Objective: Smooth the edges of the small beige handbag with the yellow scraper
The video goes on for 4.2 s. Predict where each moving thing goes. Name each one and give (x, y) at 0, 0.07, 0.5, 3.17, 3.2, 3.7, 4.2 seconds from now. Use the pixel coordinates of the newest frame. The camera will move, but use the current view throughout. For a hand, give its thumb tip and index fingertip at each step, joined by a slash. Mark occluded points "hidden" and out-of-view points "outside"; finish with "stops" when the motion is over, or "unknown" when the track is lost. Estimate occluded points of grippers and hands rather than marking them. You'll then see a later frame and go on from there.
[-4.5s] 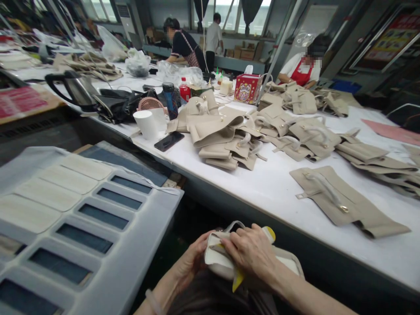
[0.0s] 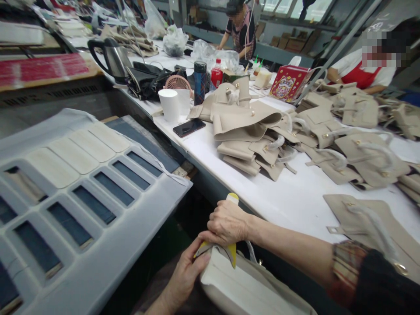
small beige handbag: (251, 287) (251, 287) (250, 288) hidden hidden hidden (265, 300)
yellow scraper: (228, 247) (228, 247) (228, 248) (200, 311) (200, 310) (204, 301) (208, 300)
right hand: (199, 240)/(218, 230) (199, 240)/(218, 231) (200, 238)/(218, 231) (196, 297)/(178, 289) (197, 297)/(178, 288) (201, 286)/(184, 283) (207, 287)/(186, 282)

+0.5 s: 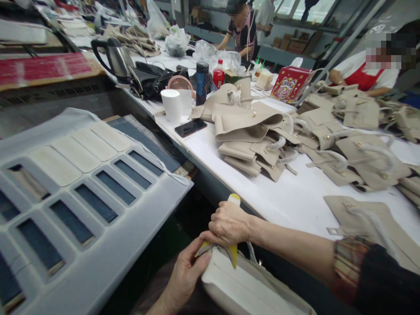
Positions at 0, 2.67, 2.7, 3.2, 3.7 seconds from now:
small beige handbag: (251, 287) hidden hidden hidden (265, 299)
yellow scraper: (229, 248) (201, 308) (201, 308) (205, 299) (210, 298)
right hand: (202, 237)/(219, 231) (198, 295)/(179, 287) (199, 294)/(180, 286) (203, 284)/(185, 281) (208, 286)/(187, 280)

